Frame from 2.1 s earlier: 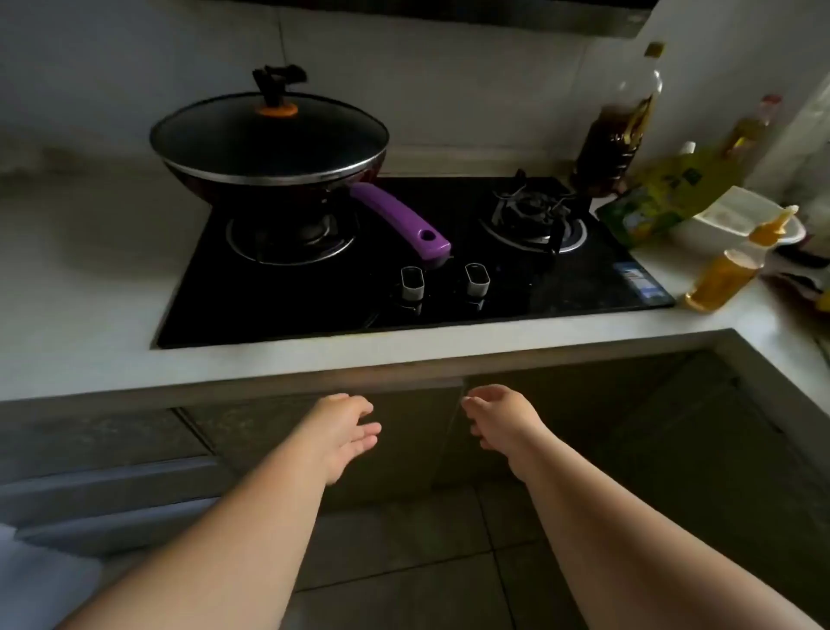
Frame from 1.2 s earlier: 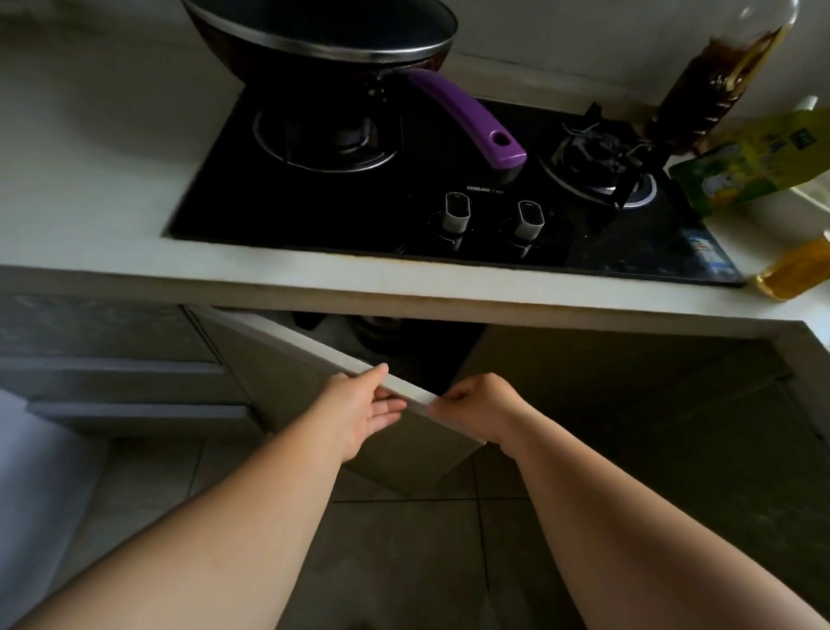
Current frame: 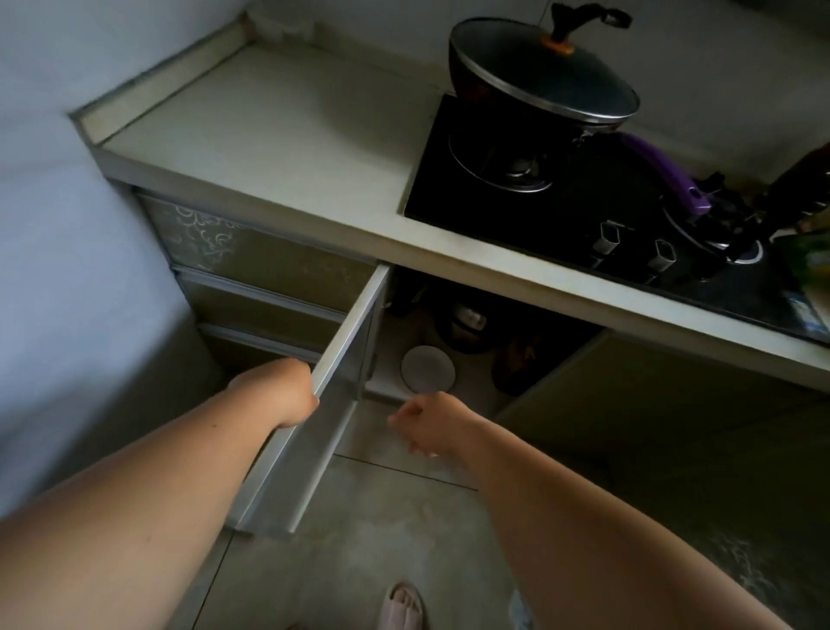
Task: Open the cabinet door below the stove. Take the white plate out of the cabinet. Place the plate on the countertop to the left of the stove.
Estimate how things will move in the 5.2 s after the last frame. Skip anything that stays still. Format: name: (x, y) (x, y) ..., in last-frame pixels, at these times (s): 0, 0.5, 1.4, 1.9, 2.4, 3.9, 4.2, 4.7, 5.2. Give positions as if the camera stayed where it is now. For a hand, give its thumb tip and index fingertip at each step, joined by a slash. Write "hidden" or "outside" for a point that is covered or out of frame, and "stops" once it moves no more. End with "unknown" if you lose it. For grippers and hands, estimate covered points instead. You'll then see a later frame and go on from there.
olive-green cabinet door: (315, 422) (289, 350) stops
white plate with dark rim: (428, 369) (428, 369) (428, 369) (427, 373) (428, 376) (431, 271) (385, 184) (346, 143) (341, 152)
left hand: (316, 393)/(304, 390) (410, 350)/(407, 334) (392, 399)/(391, 397) (380, 396)/(382, 394) (384, 394)/(386, 392) (364, 274)/(364, 269) (319, 192)/(339, 172) (281, 148)/(298, 140) (285, 157)/(287, 149)
right hand: (391, 417)/(399, 432) (469, 391)/(466, 400) (446, 405)/(444, 407) (431, 396)/(429, 397) (435, 396)/(435, 396) (499, 288)/(485, 293) (448, 209)/(439, 209) (400, 169)/(389, 177) (389, 174)/(388, 183)

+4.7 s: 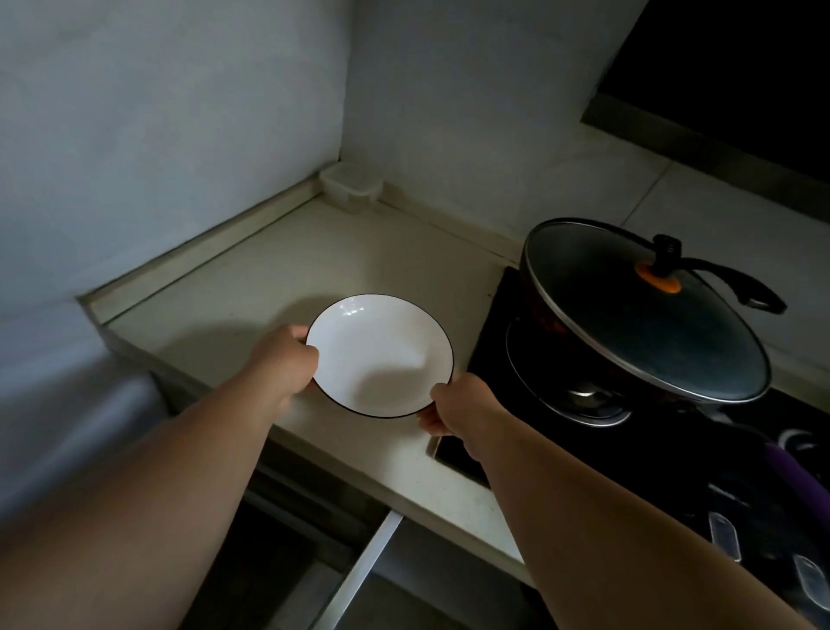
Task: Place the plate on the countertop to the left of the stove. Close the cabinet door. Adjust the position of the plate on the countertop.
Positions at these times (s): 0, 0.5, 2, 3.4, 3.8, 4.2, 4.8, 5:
olive-green cabinet door: (357, 578) (357, 578) outside (451, 566) (451, 566) (451, 566) hidden hidden
white plate with dark rim: (380, 356) (373, 361) (374, 361) (374, 361) (374, 361) (374, 361) (371, 339) (377, 308)
left hand: (301, 357)/(327, 340) (306, 363)/(313, 344) outside (499, 577)/(484, 545) (317, 400)/(324, 383) (306, 325)/(311, 315) (304, 319)/(334, 314) (311, 294)/(340, 286)
right hand: (440, 399)/(425, 400) (426, 402)/(423, 402) outside outside (497, 485)/(481, 478) (415, 423)/(426, 461) (428, 365)/(427, 367) (424, 344)/(423, 341)

